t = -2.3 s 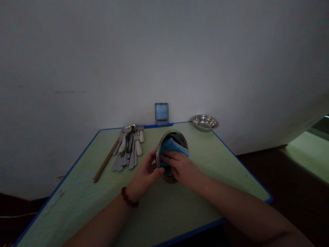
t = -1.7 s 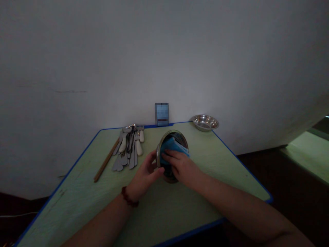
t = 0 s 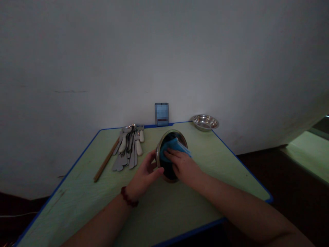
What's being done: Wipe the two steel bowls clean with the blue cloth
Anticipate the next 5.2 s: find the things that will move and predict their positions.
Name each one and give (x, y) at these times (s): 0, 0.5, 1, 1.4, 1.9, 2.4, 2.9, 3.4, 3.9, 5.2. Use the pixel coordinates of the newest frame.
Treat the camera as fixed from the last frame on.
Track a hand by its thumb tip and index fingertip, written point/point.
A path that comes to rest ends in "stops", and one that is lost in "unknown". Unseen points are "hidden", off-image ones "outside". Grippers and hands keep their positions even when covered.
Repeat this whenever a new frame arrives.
right hand: (174, 164)/(163, 152) (174, 164)/(163, 153) (174, 164)/(164, 154) (174, 164)/(164, 155) (174, 165)/(164, 156) (174, 165)/(164, 157) (173, 166)/(163, 158) (172, 167)/(161, 161) (171, 169)/(159, 164) (171, 167)/(160, 160)

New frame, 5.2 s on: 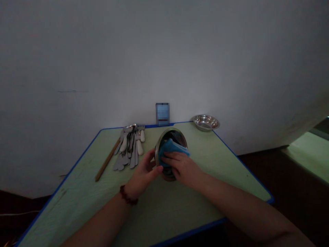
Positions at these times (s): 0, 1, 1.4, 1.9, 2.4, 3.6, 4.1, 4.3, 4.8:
steel bowl: (171, 154) (165, 149) (158, 145) (154, 144) (152, 143) (158, 144) (160, 147) (161, 149) (165, 152)
blue cloth: (172, 150) (171, 148) (171, 146) (171, 145) (171, 145) (177, 144) stops
left hand: (162, 167)/(161, 150) (156, 158)/(155, 146) (150, 153)/(151, 144) (146, 149)/(149, 143) (142, 146)/(149, 143) unknown
right hand: (172, 166)/(160, 159) (174, 162)/(163, 156) (174, 162)/(163, 153) (176, 161)/(164, 153) (173, 159)/(163, 153) (182, 154)/(171, 151) (185, 154)/(174, 151) stops

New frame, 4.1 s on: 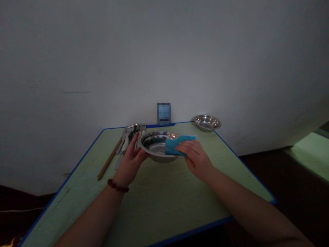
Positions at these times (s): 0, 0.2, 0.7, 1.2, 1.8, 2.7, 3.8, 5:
steel bowl: (161, 146) (162, 148) (166, 151) (164, 156) (163, 162) (162, 160) (169, 161) (170, 156)
blue cloth: (179, 143) (179, 144) (180, 144) (177, 145) (178, 147) (184, 137) (187, 134) (172, 125)
left hand: (146, 147)/(138, 133) (146, 150)/(142, 134) (146, 157)/(151, 153) (147, 159)/(149, 158) (144, 161)/(147, 159) (138, 160)/(151, 159) (149, 157)/(156, 153) (153, 151)/(160, 145)
right hand: (186, 153)/(175, 151) (186, 153)/(175, 151) (187, 154)/(175, 151) (186, 152)/(177, 149) (185, 149)/(177, 148) (180, 138)/(175, 136) (189, 132)/(187, 130) (177, 138)/(165, 133)

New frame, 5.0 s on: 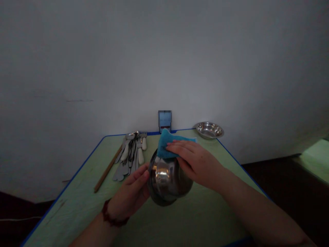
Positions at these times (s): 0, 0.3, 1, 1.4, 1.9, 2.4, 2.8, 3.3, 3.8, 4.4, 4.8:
blue cloth: (172, 143) (171, 149) (172, 150) (171, 150) (171, 149) (171, 148) (171, 148) (172, 147) (172, 146) stops
left hand: (151, 172)/(159, 164) (155, 173)/(161, 165) (158, 172)/(162, 163) (157, 173)/(161, 165) (156, 174)/(163, 164) (157, 174)/(163, 165) (157, 175)/(163, 166) (156, 175)/(162, 166) (153, 176)/(160, 166) stops
right hand: (177, 157)/(164, 151) (176, 167)/(162, 158) (173, 173)/(158, 166) (174, 174)/(158, 165) (176, 173)/(159, 163) (178, 170)/(160, 161) (178, 169)/(162, 160) (179, 165)/(162, 157) (179, 163)/(163, 156) (182, 158)/(165, 151) (183, 155)/(168, 147)

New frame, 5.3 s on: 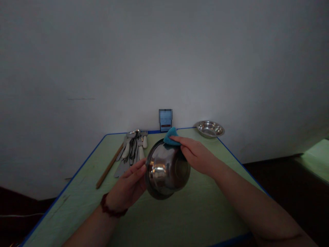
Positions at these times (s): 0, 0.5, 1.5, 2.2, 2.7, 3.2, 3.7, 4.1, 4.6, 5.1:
steel bowl: (168, 169) (168, 169) (169, 169) (168, 169) (167, 167) (166, 166) (165, 163) (165, 160) stops
blue cloth: (172, 137) (173, 137) (180, 140) (186, 147) stops
left hand: (148, 167)/(155, 158) (149, 167)/(156, 158) (149, 167)/(156, 158) (149, 166)/(156, 158) (147, 163)/(153, 156) (146, 161)/(153, 154) (145, 159)/(152, 155) (141, 157)/(148, 152) (140, 156)/(146, 152) (140, 156)/(146, 150)
right hand: (181, 147)/(168, 138) (181, 146)/(168, 138) (188, 147)/(176, 138) (189, 152)/(180, 140) (191, 153)/(182, 139) (192, 156)/(182, 138) (192, 157)/(184, 137) stops

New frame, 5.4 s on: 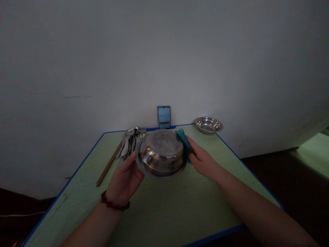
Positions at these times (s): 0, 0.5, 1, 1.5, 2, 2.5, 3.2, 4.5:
steel bowl: (162, 154) (161, 153) (160, 152) (159, 151) (158, 149) (158, 148) (157, 147) (154, 146)
blue cloth: (185, 143) (184, 144) (184, 145) (184, 146) (183, 148) (183, 149) (181, 149) (179, 147)
left hand: (138, 152)/(144, 145) (137, 153)/(142, 142) (136, 152)/(140, 137) (136, 152)/(140, 137) (135, 152)/(136, 136) (133, 152)/(136, 138) (133, 153)/(134, 138) (130, 152)/(133, 138)
right hand: (189, 154)/(181, 133) (188, 155)/(181, 134) (188, 155)/(181, 134) (188, 156)/(181, 135) (187, 157)/(180, 136) (187, 159)/(179, 139) (187, 160)/(179, 138) (187, 165)/(181, 144)

